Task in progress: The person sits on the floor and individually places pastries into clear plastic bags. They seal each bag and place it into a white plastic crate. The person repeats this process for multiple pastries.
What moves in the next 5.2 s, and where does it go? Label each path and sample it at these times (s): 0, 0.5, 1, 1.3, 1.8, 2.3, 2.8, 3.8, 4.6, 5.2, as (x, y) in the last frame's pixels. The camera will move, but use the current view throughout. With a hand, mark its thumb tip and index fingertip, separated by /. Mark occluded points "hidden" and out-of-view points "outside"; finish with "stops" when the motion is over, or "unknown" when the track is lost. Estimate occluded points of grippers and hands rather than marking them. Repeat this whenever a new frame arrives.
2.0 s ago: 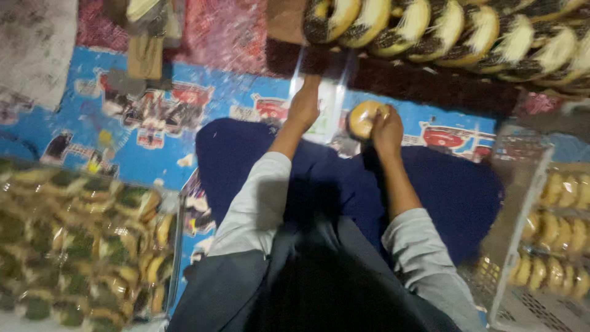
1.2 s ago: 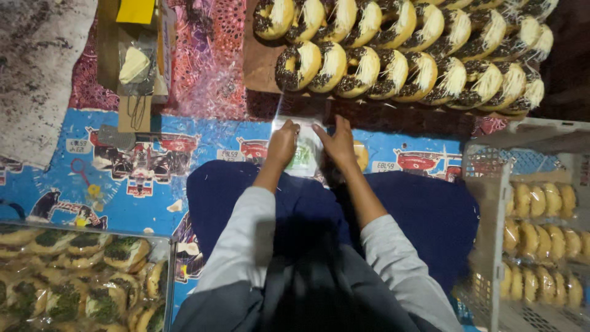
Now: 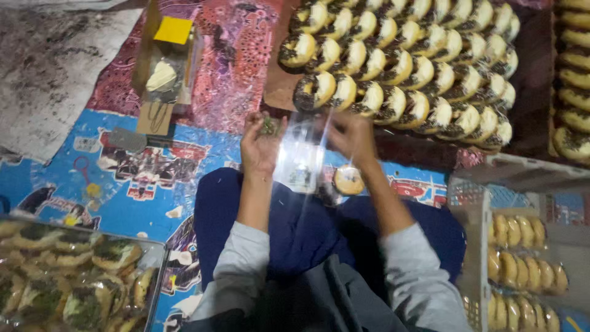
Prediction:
chocolate and cheese topped donut: (314, 91) (325, 132) (284, 133) (282, 132) (250, 195) (225, 246) (226, 237) (223, 202) (350, 171) (356, 174)
clear plastic bag with green logo: (286, 129) (274, 132) (280, 130) (283, 135) (257, 188) (233, 237) (233, 230) (227, 199) (350, 171) (356, 174)
left hand: (259, 120)/(257, 115) (233, 124)/(242, 115) (276, 142)/(290, 126) (298, 171)/(289, 163) (240, 199)/(237, 192) (216, 218)/(219, 210) (215, 220)/(216, 210) (204, 225)/(209, 230) (293, 146)/(295, 137) (292, 146)/(278, 123)
right hand: (319, 124)/(321, 118) (318, 150)/(334, 116) (292, 155)/(306, 125) (289, 152)/(310, 124) (264, 197)/(264, 181) (219, 231)/(202, 222) (233, 226)/(225, 215) (264, 192)/(267, 196) (364, 162)/(376, 160) (308, 153)/(310, 148)

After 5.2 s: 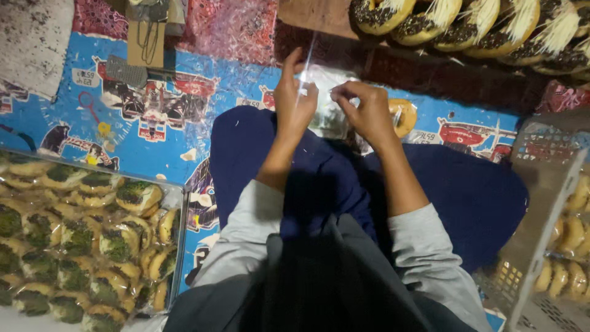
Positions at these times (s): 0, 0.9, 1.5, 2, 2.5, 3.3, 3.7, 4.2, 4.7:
chocolate and cheese topped donut: (383, 13) (383, 13) (347, 94) (337, 100) (330, 81) (237, 185) (247, 186) (242, 192) (245, 162)
clear plastic bag with green logo: (324, 100) (335, 64) (319, 64) (325, 78) (324, 88) (249, 170) (258, 176) (249, 182) (253, 155)
left hand: (317, 83)/(299, 51) (298, 52)/(293, 40) (270, 49)/(288, 34) (277, 50)/(285, 39) (351, 132)/(299, 102) (225, 157)/(231, 150) (231, 170)/(235, 163) (198, 169)/(219, 151) (216, 176)/(220, 179)
right hand: (337, 93)/(339, 86) (378, 61)/(399, 23) (342, 120)/(367, 75) (330, 126)/(361, 83) (327, 106)/(355, 63) (251, 168)/(252, 162) (258, 147)/(248, 130) (279, 168)/(268, 160) (281, 151)/(288, 159)

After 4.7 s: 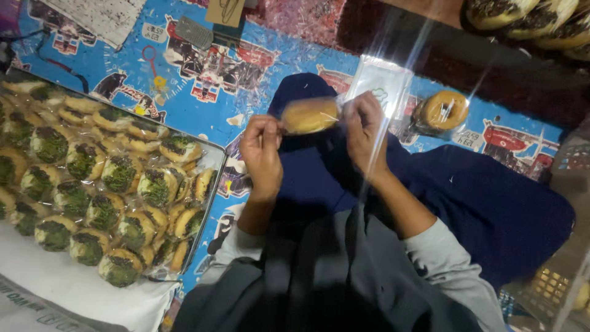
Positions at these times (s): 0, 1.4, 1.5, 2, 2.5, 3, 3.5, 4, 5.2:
donut in clear wrapper: hidden hidden hidden (468, 85) (513, 108) outside outside outside outside
chocolate and cheese topped donut: (445, 110) hidden hidden (452, 84) (501, 106) outside outside outside outside
chocolate and cheese topped donut: (310, 116) (435, 92) (429, 99) (423, 83) (473, 108) outside outside outside outside
clear plastic bag with green logo: (444, 111) hidden hidden (451, 84) (500, 106) outside outside outside outside
clear plastic bag with green logo: (311, 116) (434, 93) (428, 99) (422, 84) (470, 108) outside outside outside outside
left hand: (273, 130)/(276, 135) (432, 95)/(417, 98) (433, 94)/(420, 95) (416, 74)/(429, 71) (491, 100)/(489, 85) (572, 107)/(563, 109) (462, 135)/(458, 139) (445, 155)/(440, 146) (389, 151)/(373, 146)
right hand: (349, 109)/(349, 122) (459, 90)/(465, 97) (467, 88)/(457, 101) (518, 88)/(502, 99) (512, 108)/(514, 92) outside outside outside outside

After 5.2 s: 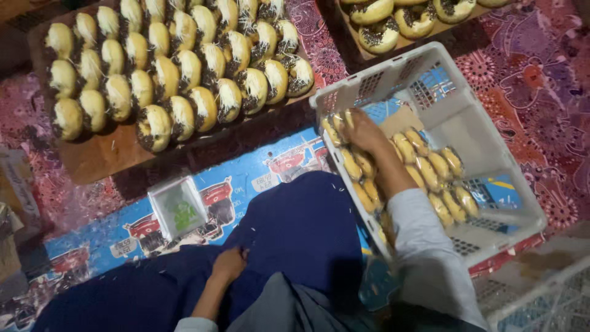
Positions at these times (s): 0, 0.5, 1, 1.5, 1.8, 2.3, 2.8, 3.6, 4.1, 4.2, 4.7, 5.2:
chocolate and cheese topped donut: (153, 128) (153, 128) (153, 128) (153, 128) (153, 128) (153, 128) (153, 128) (171, 147) (128, 215) (126, 208) (113, 261) outside
clear plastic bag with green logo: (178, 208) (178, 208) (178, 208) (192, 215) (201, 212) (186, 215) (172, 196) (171, 192) (147, 199) (155, 194) (159, 240) (148, 321)
left hand: (247, 247)/(237, 252) (250, 254)/(240, 263) (251, 256)/(248, 255) (180, 218)/(178, 215) (179, 203)/(179, 196) (153, 223)/(132, 214) (157, 232)/(123, 223) (111, 220)/(125, 197) (118, 222)/(141, 190) (148, 220)/(149, 202) (160, 285)/(134, 272) outside
right hand: (349, 121)/(356, 106) (412, 130)/(431, 114) (397, 127)/(426, 115) (367, 152)/(377, 135) (257, 205)/(254, 190) (177, 216)/(176, 209) (167, 218)/(148, 194) (187, 158)/(179, 119) (141, 233)/(130, 198) (146, 221)/(137, 192) (143, 256)/(130, 223) outside

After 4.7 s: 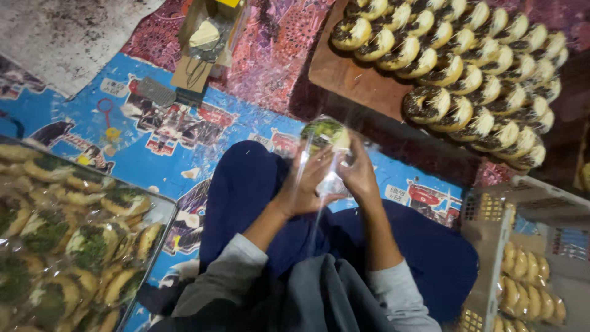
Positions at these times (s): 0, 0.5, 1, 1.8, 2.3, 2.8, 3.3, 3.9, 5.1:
chocolate and cheese topped donut: (327, 140) (252, 206) (249, 197) (239, 168) (242, 176) (246, 162) (254, 171) (363, 161) hidden
clear plastic bag with green logo: (326, 150) (256, 195) (252, 191) (244, 165) (243, 174) (247, 162) (256, 171) (360, 163) hidden
clear plastic bag with green logo: (323, 152) (323, 152) (323, 152) (323, 152) (323, 152) (323, 152) (323, 152) (323, 152) (359, 114)
left hand: (332, 186)/(337, 162) (241, 177)/(244, 170) (235, 182)/(237, 174) (220, 180)/(224, 184) (214, 168)/(224, 171) (207, 157)/(215, 163) (234, 184)/(234, 194) (326, 143)/(325, 129) (350, 127)/(345, 108)
right hand: (330, 154)/(342, 124) (260, 189)/(261, 180) (299, 174)/(300, 163) (288, 151)/(284, 157) (265, 151)/(254, 146) (270, 142)/(270, 146) (281, 180)/(285, 178) (370, 156)/(367, 158) (358, 133)/(371, 108)

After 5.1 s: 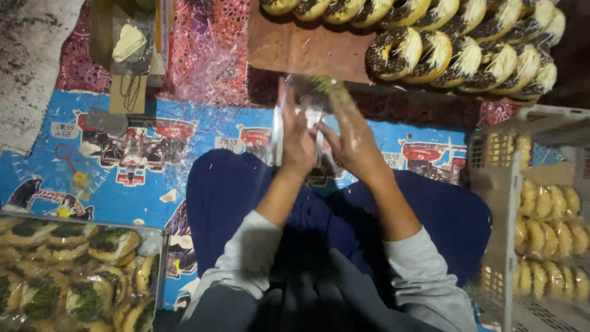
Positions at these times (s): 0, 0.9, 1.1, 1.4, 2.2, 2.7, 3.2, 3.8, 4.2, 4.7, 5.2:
chocolate and cheese topped donut: (394, 53) (394, 53) (397, 70) (353, 129) (328, 149) (326, 136) (270, 198) (227, 259) (221, 222) (224, 222) (228, 208)
clear plastic bag with green logo: (313, 106) (342, 98) (329, 103) (317, 104) (324, 122) (327, 126) (284, 183) (242, 238) (240, 201) (236, 208) (237, 198)
left hand: (307, 123)/(296, 102) (313, 84)/(313, 77) (294, 82)/(307, 81) (275, 90)/(291, 85) (297, 115)/(325, 95) (340, 171)/(341, 161) (263, 203)/(261, 194) (221, 221)/(223, 215) (207, 237)/(210, 226) (204, 211)/(213, 210) (215, 225)/(218, 235)
right hand: (320, 126)/(327, 94) (408, 97)/(432, 35) (402, 94)/(423, 46) (350, 153)/(377, 114) (334, 167)/(357, 132) (337, 151)/(358, 118) (299, 189)/(300, 178) (227, 226)/(209, 214) (267, 233)/(263, 194) (251, 188)/(253, 190) (284, 184)/(292, 185)

